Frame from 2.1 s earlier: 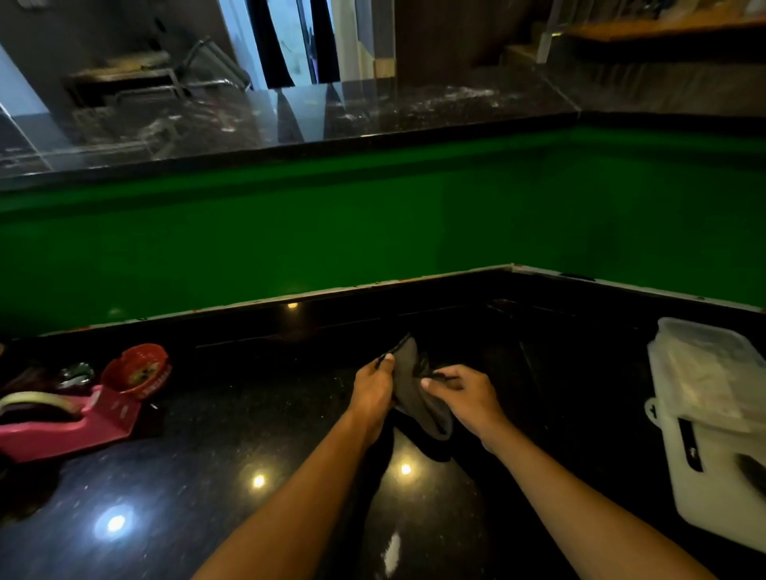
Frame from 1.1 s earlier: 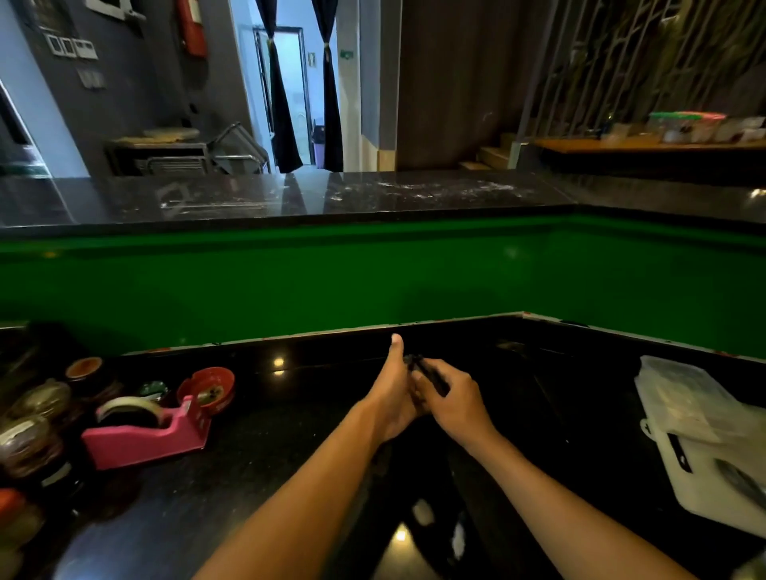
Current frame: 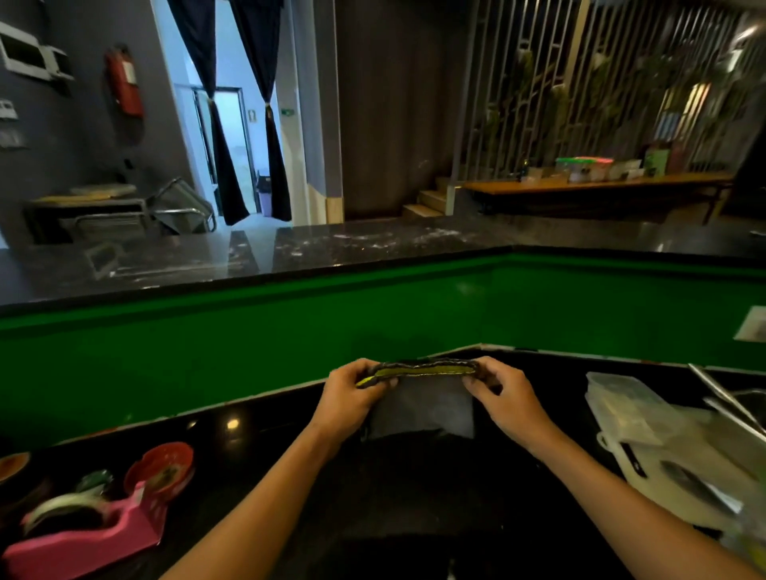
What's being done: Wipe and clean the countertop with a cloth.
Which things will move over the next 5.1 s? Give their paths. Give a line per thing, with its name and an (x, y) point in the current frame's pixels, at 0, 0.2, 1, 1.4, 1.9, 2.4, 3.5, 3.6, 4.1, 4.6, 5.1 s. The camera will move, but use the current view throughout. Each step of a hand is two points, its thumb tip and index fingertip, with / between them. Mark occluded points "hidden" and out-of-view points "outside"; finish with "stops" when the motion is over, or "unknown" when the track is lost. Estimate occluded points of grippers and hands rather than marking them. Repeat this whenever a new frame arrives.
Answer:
gray and yellow cloth: (420, 396) (440, 334) (503, 243) (508, 239) (525, 251) (510, 242) (498, 235) (475, 238) (484, 235) (477, 248) (461, 264)
left hand: (394, 385)/(391, 381) (420, 319)/(416, 318) (482, 224)/(475, 216) (496, 229)/(481, 231) (444, 225)/(425, 229) (433, 234)/(417, 241) (423, 231)/(413, 237) (423, 231)/(411, 239) (413, 235)/(395, 230) (403, 233)/(391, 231) (359, 236)/(338, 233)
right hand: (461, 379)/(459, 373) (467, 329)/(472, 332) (522, 222)/(523, 216) (498, 221)/(499, 200) (504, 216)/(504, 219) (503, 218)/(507, 218) (478, 223)/(473, 221) (460, 223)/(454, 219) (462, 219)/(462, 220) (463, 238)/(438, 232) (435, 251)/(409, 242)

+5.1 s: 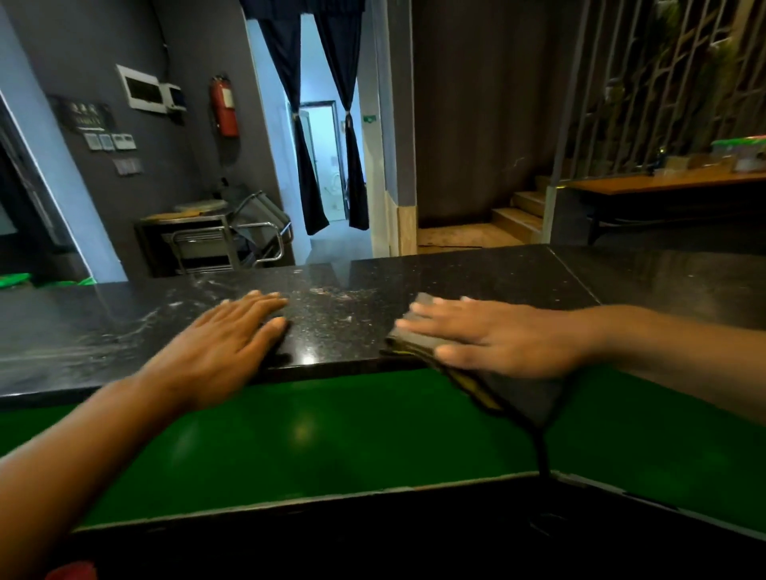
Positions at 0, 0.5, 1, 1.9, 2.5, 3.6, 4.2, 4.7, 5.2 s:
gray and yellow cloth: (497, 375) (390, 302) (416, 312) (384, 402) (391, 376) (288, 364) (281, 371) (329, 352) (421, 346)
left hand: (282, 320)/(292, 294) (241, 317)/(262, 291) (250, 314)/(262, 291) (245, 319)/(259, 303) (245, 318)/(255, 297) (142, 324)/(163, 300) (47, 335)/(93, 306) (51, 336)/(96, 308) (152, 338)/(183, 299)
right hand: (440, 346)/(400, 319) (358, 281)/(355, 269) (381, 289)/(384, 272) (334, 345)/(344, 316) (336, 341)/(323, 315) (235, 337)/(231, 313) (220, 340)/(231, 314) (268, 313)/(288, 293) (383, 299)/(397, 281)

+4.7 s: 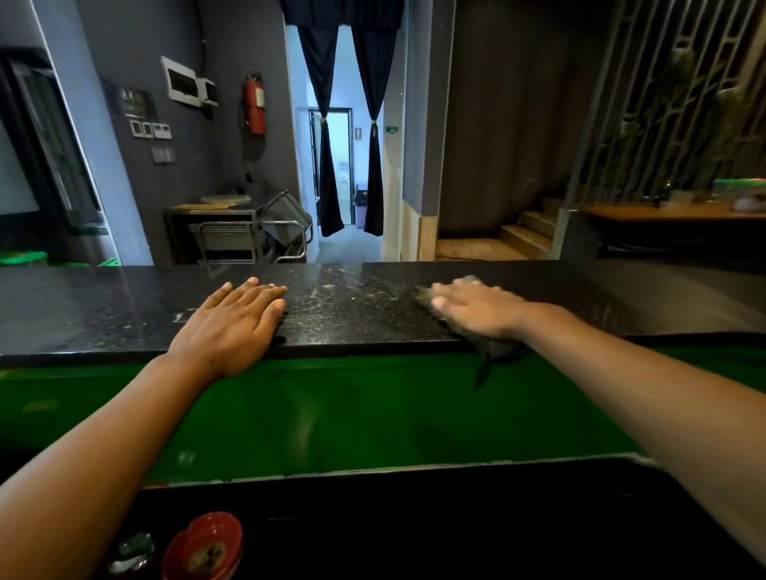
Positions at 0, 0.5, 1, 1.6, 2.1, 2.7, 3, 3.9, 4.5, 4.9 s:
gray and yellow cloth: (481, 335) (556, 335) (645, 325) (648, 296) (560, 320) (488, 323) (514, 299) (394, 333) (401, 348) (400, 292)
left hand: (279, 302)/(284, 283) (383, 308)/(368, 281) (548, 320)/(523, 293) (573, 344)/(527, 291) (538, 350)/(494, 292) (435, 346)/(408, 289) (388, 346)/(373, 285) (277, 350)/(277, 285) (233, 296)/(216, 280) (231, 301)/(224, 288)
right hand: (436, 298)/(434, 283) (531, 293)/(528, 280) (619, 291)/(610, 279) (622, 275)/(614, 266) (540, 301)/(512, 284) (465, 303)/(444, 287) (493, 278)/(487, 269) (366, 312)/(348, 296) (358, 318)/(343, 303) (372, 269)/(379, 262)

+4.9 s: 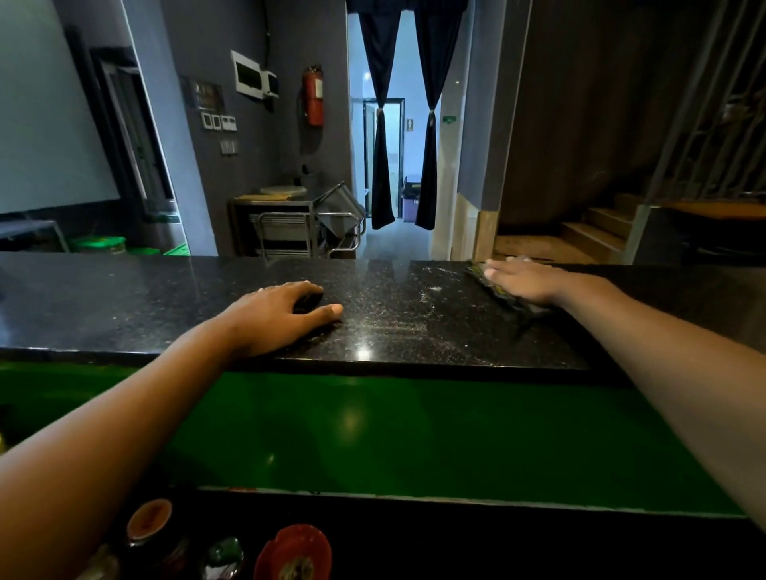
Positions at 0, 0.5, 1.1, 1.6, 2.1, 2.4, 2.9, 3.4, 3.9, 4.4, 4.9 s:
gray and yellow cloth: (512, 298) (541, 314) (513, 321) (536, 323) (525, 346) (496, 287) (481, 302) (439, 321) (444, 342) (416, 345) (485, 306)
left hand: (345, 304)/(324, 286) (342, 307)/(323, 288) (336, 298)/(320, 306) (339, 295)/(324, 304) (333, 295)/(322, 304) (335, 294)/(323, 307) (336, 294)/(321, 308) (333, 292)/(318, 308) (334, 291)/(319, 306) (331, 281)/(314, 306) (217, 278)/(230, 276)
right hand: (482, 271)/(483, 261) (505, 285)/(504, 273) (483, 290)/(480, 275) (487, 295)/(481, 279) (489, 319)/(468, 298) (470, 266)/(470, 258) (453, 278)/(435, 280) (417, 294)/(396, 282) (416, 315)/(390, 299) (389, 323)/(367, 298) (446, 285)/(444, 274)

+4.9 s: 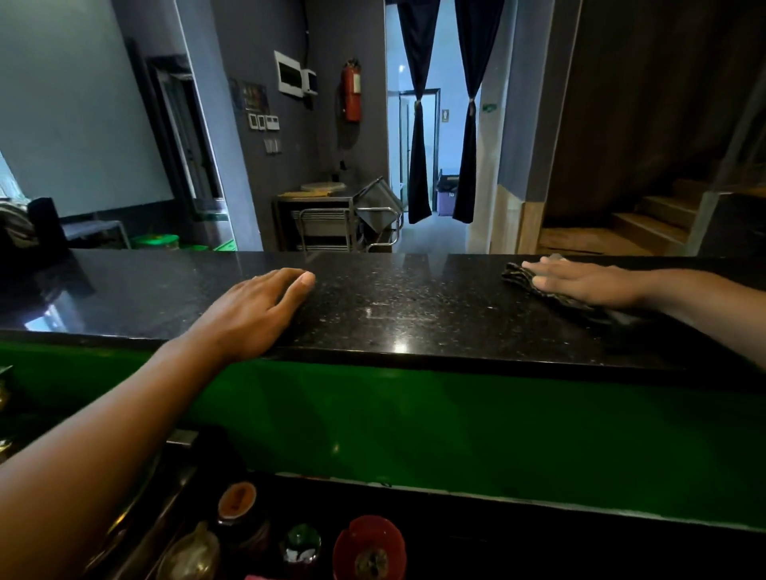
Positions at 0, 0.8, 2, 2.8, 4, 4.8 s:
gray and yellow cloth: (569, 301) (487, 290) (620, 321) (525, 297) (241, 331) (229, 277)
left hand: (310, 273)/(311, 271) (301, 272)/(305, 276) (301, 273)/(304, 279) (300, 274)/(302, 277) (255, 296)/(228, 282) (235, 264)/(221, 260)
right hand: (528, 279)/(518, 268) (461, 269)/(459, 257) (580, 293)/(568, 277) (493, 266)/(496, 254) (319, 289)/(334, 279) (317, 286)/(328, 272)

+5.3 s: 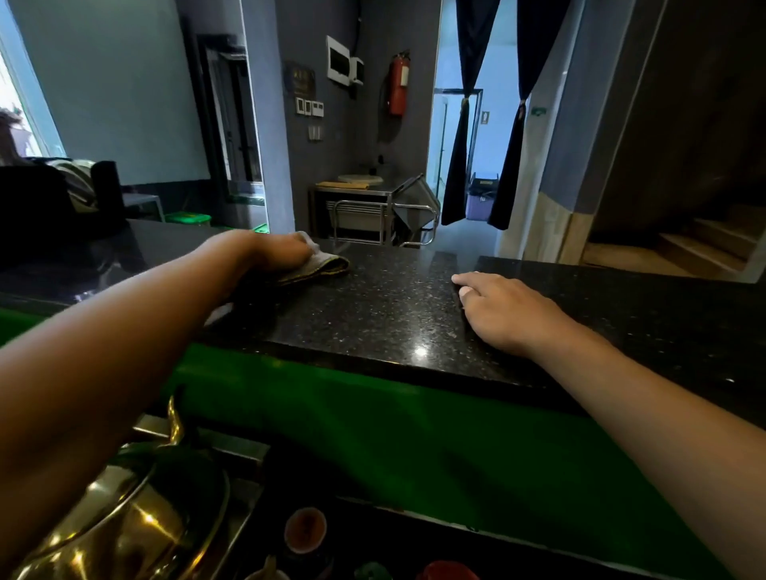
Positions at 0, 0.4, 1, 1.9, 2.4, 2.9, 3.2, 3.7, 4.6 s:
gray and yellow cloth: (309, 264) (420, 308) (455, 292) (583, 356) (530, 310) (458, 284) (676, 338) (547, 293) outside
left hand: (312, 250)/(310, 255) (454, 296)/(446, 272) (492, 282)/(470, 279) (640, 351)/(617, 312) (575, 300)/(544, 281) (494, 271)/(473, 254) (739, 342)/(697, 312) (584, 282)/(555, 263) outside
right hand: (464, 284)/(449, 273) (496, 254)/(490, 248) (577, 279)/(567, 266) (720, 296)/(680, 311) (742, 289)/(718, 344) (757, 285)/(716, 343) outside/(757, 321) outside outside

